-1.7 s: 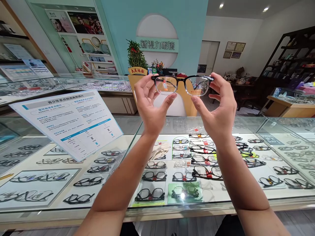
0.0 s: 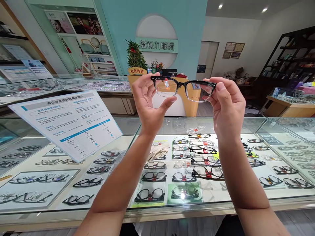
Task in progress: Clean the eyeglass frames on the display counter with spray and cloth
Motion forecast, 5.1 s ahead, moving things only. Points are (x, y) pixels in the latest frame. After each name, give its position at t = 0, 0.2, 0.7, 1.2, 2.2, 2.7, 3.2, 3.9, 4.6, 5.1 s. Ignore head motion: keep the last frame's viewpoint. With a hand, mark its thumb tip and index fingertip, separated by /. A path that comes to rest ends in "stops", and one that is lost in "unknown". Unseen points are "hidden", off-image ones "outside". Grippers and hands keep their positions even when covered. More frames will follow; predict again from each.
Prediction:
black-rimmed eyeglasses with clear lower rims: (182, 87) (182, 87) (185, 89) (186, 90) (187, 106) (186, 106) (184, 93) (191, 104) (232, 128) (227, 127)
left hand: (180, 101)/(152, 71) (186, 100)/(158, 68) (183, 98)/(156, 72) (184, 103)/(161, 78) (187, 115)/(178, 87) (183, 117)/(175, 87) (188, 101)/(181, 105) (188, 107)/(186, 109) (226, 126)/(223, 127) (225, 129)/(224, 128)
right hand: (218, 82)/(207, 78) (217, 81)/(204, 75) (213, 86)/(202, 77) (213, 84)/(201, 86) (189, 107)/(190, 111) (187, 109)/(187, 112) (185, 99)/(185, 100) (233, 97)/(245, 115) (262, 130)/(265, 139) (265, 130)/(268, 138)

